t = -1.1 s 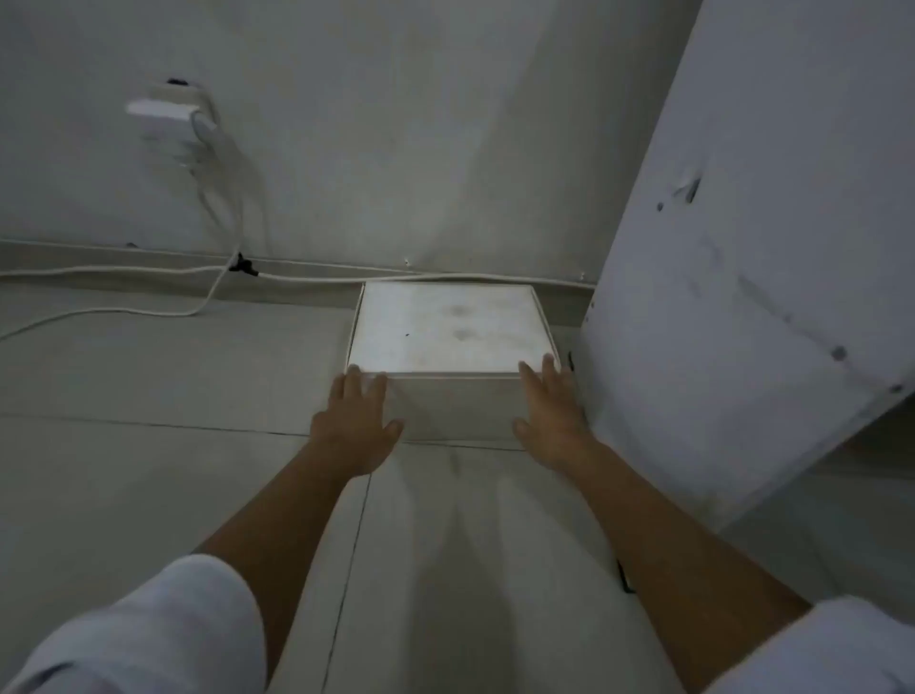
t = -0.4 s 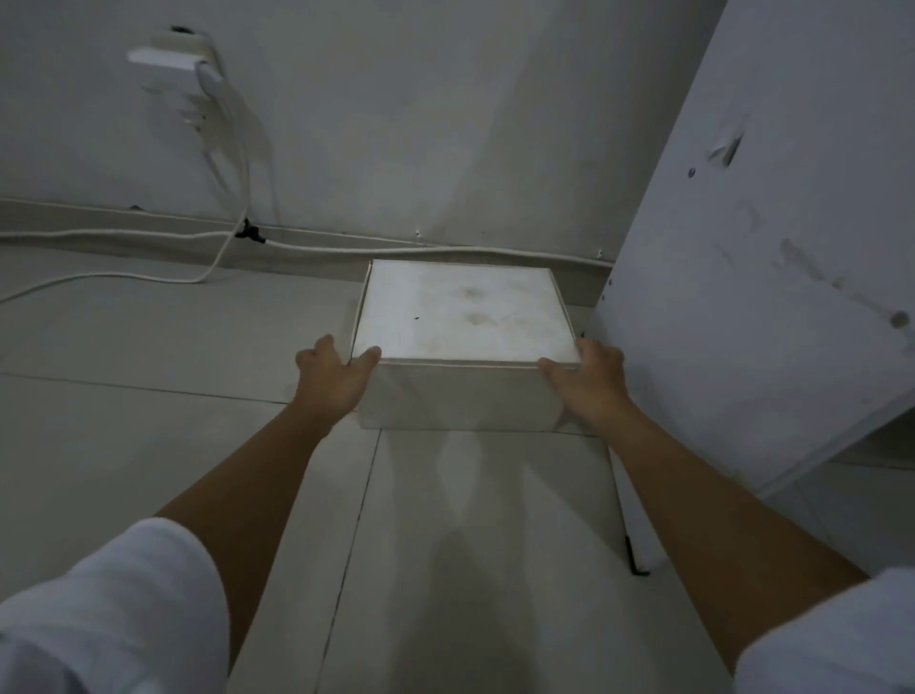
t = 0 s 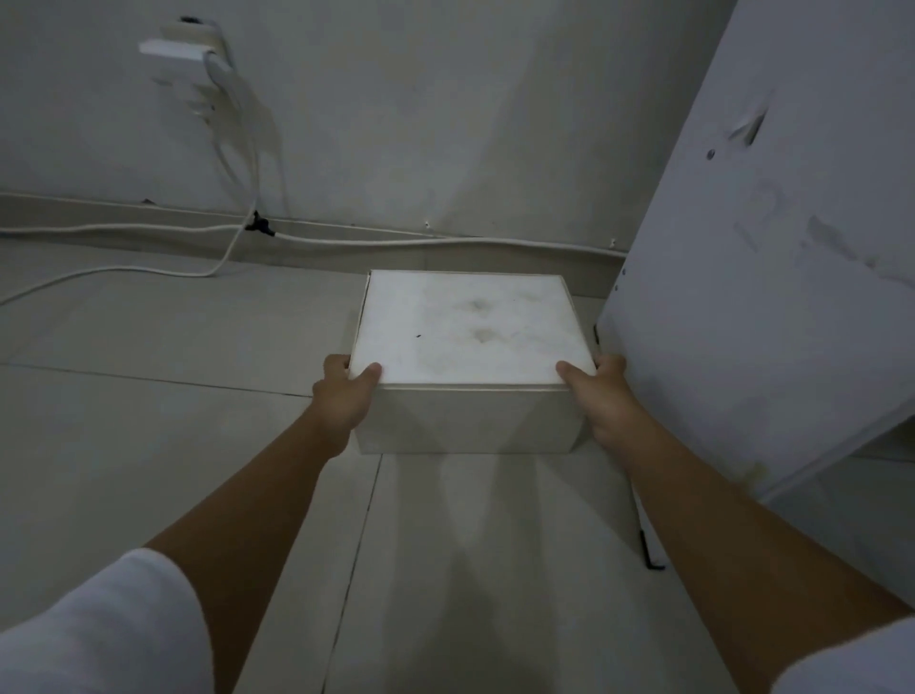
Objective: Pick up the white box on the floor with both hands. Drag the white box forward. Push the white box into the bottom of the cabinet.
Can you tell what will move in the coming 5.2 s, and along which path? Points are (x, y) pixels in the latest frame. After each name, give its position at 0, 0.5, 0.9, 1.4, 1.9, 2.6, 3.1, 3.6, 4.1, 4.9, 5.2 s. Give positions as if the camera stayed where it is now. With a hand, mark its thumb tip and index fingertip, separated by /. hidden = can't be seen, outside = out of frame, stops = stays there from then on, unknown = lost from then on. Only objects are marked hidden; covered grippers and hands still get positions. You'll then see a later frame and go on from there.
white box: (470, 355) (451, 412) (437, 572) outside outside outside outside outside outside outside outside
left hand: (375, 362)/(352, 363) (322, 423)/(305, 417) (250, 579)/(256, 529) outside/(335, 626) outside outside/(879, 670) (902, 678)/(821, 584) outside/(808, 682) outside outside outside/(878, 604)
right hand: (559, 361)/(589, 362) (557, 420)/(595, 421) (591, 593)/(619, 536) outside outside outside outside outside outside outside outside

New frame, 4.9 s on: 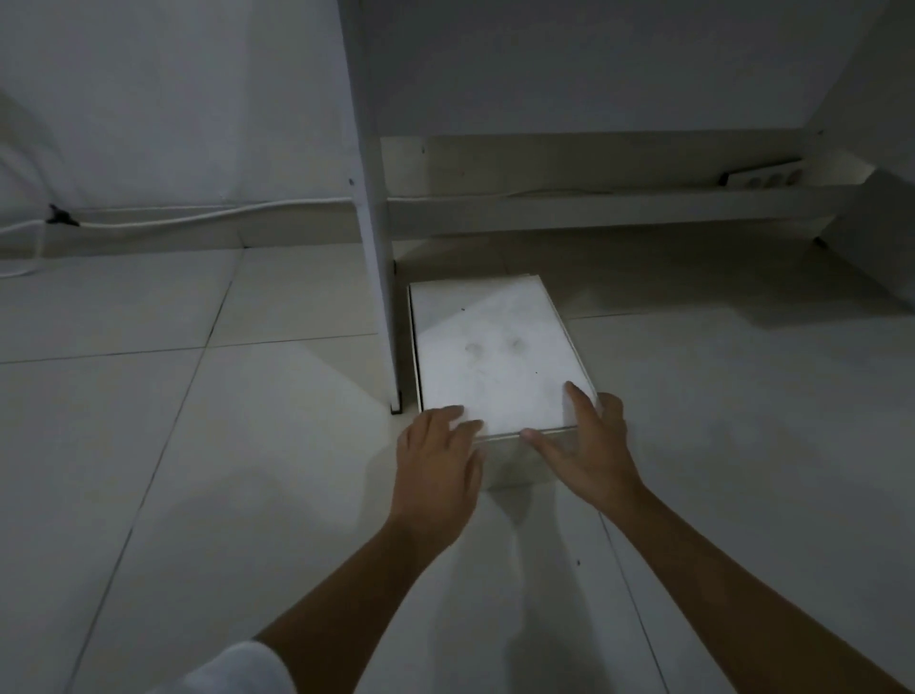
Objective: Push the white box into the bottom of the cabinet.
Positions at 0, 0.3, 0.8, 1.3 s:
white box: (495, 372) (476, 341) (458, 302) (457, 299)
left hand: (478, 448)/(477, 418) (464, 415)/(455, 374) (457, 377)/(437, 331) (453, 379)/(431, 332)
right hand: (523, 430)/(566, 383) (497, 387)/(542, 361) (479, 334)/(516, 329) (486, 339)/(524, 315)

